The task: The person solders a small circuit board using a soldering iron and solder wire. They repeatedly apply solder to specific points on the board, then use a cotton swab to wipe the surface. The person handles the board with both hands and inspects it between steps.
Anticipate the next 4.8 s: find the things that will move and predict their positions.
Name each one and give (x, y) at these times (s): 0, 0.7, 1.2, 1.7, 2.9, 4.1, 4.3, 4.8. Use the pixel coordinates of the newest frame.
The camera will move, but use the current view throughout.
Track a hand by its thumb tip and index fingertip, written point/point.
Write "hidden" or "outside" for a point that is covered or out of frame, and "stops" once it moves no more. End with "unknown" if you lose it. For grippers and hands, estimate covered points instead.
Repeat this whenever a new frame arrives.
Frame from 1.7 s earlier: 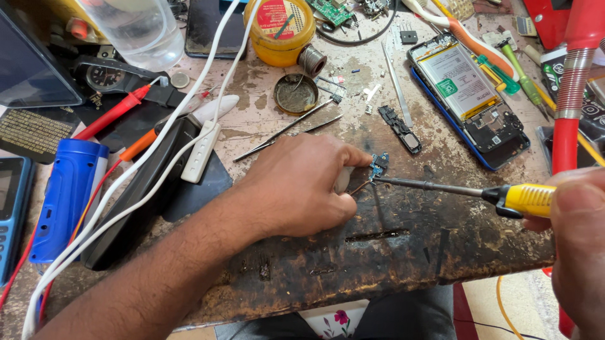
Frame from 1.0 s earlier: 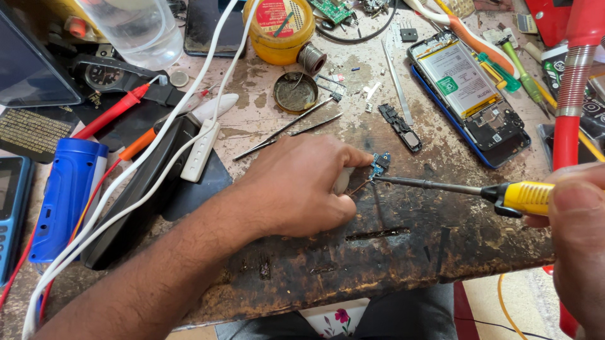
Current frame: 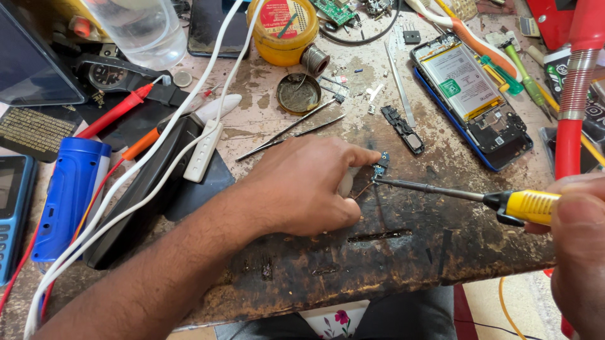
yellow soldering iron: (526, 205) (526, 208) (525, 212) (526, 215) (520, 152) (515, 155) (512, 159) (548, 159)
spool of copper solder wick: (347, 184) (348, 183) (347, 188) (347, 191) (386, 167) (401, 185) (395, 180) (380, 171)
left hand: (350, 212)/(374, 156) (349, 212)/(374, 159) (349, 214)/(380, 155) (346, 218)/(382, 154) (427, 191)/(429, 128) (460, 230)/(453, 139) (448, 214)/(436, 181) (407, 179)/(403, 167)
right hand: (579, 203)/(556, 210) (579, 207)/(554, 218) (577, 205)/(554, 222) (580, 218)/(556, 224) (452, 194)/(524, 171) (439, 203)/(525, 177) (441, 196)/(523, 179) (468, 189)/(547, 180)

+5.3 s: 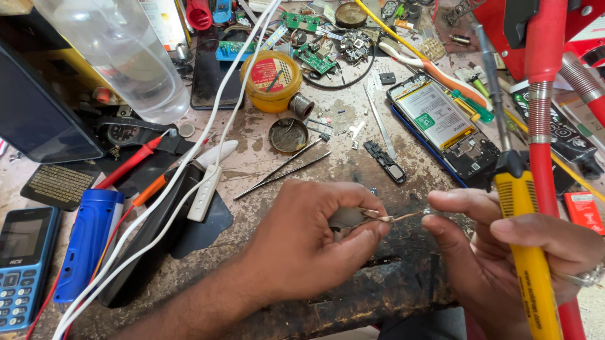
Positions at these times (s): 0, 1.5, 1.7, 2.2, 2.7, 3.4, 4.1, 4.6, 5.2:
yellow soldering iron: (516, 195) (465, 188) (434, 179) (405, 173) (397, 175) (554, 217) (538, 258) (531, 257) (518, 260)
spool of copper solder wick: (350, 219) (271, 147) (278, 151) (279, 156) (281, 158) (322, 195) (338, 210) (339, 212) (342, 221)
metal tweezers: (282, 171) (295, 160) (295, 162) (274, 168) stops
left hand: (381, 232)/(377, 221) (280, 152)/(268, 149) (279, 156)/(267, 154) (276, 159)/(270, 161) (275, 161)/(268, 163) (335, 203)/(326, 191) (337, 218)/(329, 214) (336, 219)/(328, 217) (336, 228)/(328, 224)
right hand: (434, 225)/(508, 216) (478, 199)/(490, 184) (444, 185)/(472, 177) (408, 182)/(432, 168) (402, 187)/(421, 166) (519, 216)/(534, 208) (526, 254)/(534, 248) (528, 255)/(533, 249) (527, 260)/(530, 254)

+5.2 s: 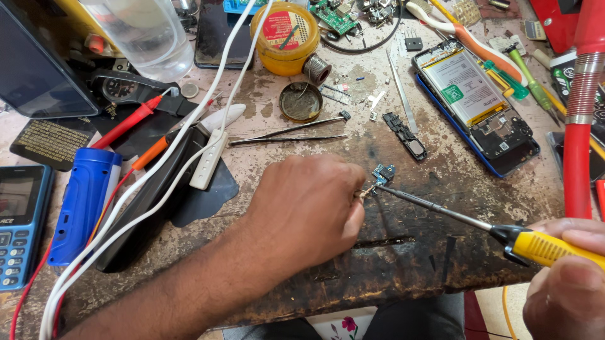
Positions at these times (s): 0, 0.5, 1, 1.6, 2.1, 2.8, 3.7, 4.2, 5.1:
yellow soldering iron: (539, 247) (535, 246) (549, 244) (539, 234) (541, 238) (545, 245) (554, 241) (536, 239) (539, 226)
right hand: (550, 247)/(553, 242) (553, 247)/(553, 242) (563, 247)/(559, 243) (567, 246)/(558, 242) (572, 249)/(558, 245) (582, 252)/(562, 247) (593, 254)/(568, 247) (582, 248)/(559, 245) (583, 234)/(561, 230)

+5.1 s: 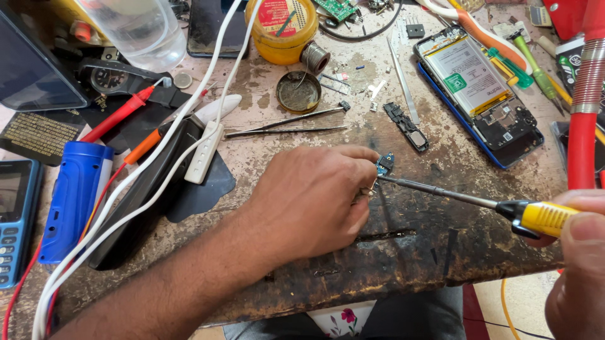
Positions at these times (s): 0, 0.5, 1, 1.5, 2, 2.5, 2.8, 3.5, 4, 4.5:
yellow soldering iron: (544, 218) (547, 218) (541, 227) (540, 233) (538, 234) (539, 234) (538, 237) (535, 245) (558, 250) (575, 258)
right hand: (590, 226)/(566, 222) (593, 227)/(558, 234) (586, 240)/(566, 234) (586, 253)/(563, 243) (582, 250)/(561, 241) (582, 252)/(560, 241) (579, 253)/(557, 245) (576, 266)/(558, 251) (594, 270)/(572, 253) (593, 273)/(574, 258)

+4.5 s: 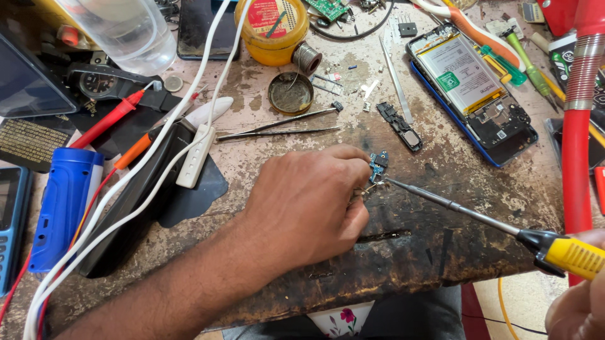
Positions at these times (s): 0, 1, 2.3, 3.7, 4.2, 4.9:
yellow soldering iron: (570, 256) (541, 251) (534, 247) (527, 236) (526, 239) (587, 267)
right hand: (588, 271)/(569, 256) (576, 267)/(564, 252) (576, 263)/(563, 249) (567, 254)/(564, 241) (565, 258)/(563, 248) (593, 273)/(576, 257)

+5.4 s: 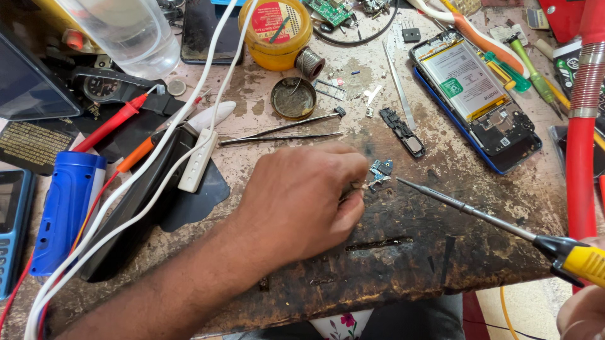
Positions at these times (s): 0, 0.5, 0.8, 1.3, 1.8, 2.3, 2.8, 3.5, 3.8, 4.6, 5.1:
yellow soldering iron: (584, 263) (571, 260) (571, 260) outside outside outside outside stops
small blue circuit board: (380, 172) (380, 172) (380, 172) (380, 172) (380, 172) (380, 172) (380, 172) (400, 166) (397, 181) (403, 165) (407, 174)
spool of copper solder wick: (353, 189) (353, 186) (345, 174) (341, 150) (336, 135) (342, 131) (337, 137) (315, 125) stops
left hand: (354, 193)/(345, 186) (354, 189)/(342, 186) (351, 180)/(339, 175) (354, 156)/(343, 138) (344, 145)/(343, 86) (348, 149)/(348, 96) (336, 135)/(341, 96) (374, 156)/(379, 130) (378, 165)/(374, 167) (408, 179)/(403, 158) (406, 192)/(409, 157)
right hand: (594, 274)/(577, 256) (594, 269)/(577, 251) (595, 268)/(577, 247) outside/(602, 238) outside outside (460, 125)/(465, 94) (423, 169)/(413, 152) (420, 180)/(411, 167) (419, 179)/(415, 164) (436, 189)/(436, 172)

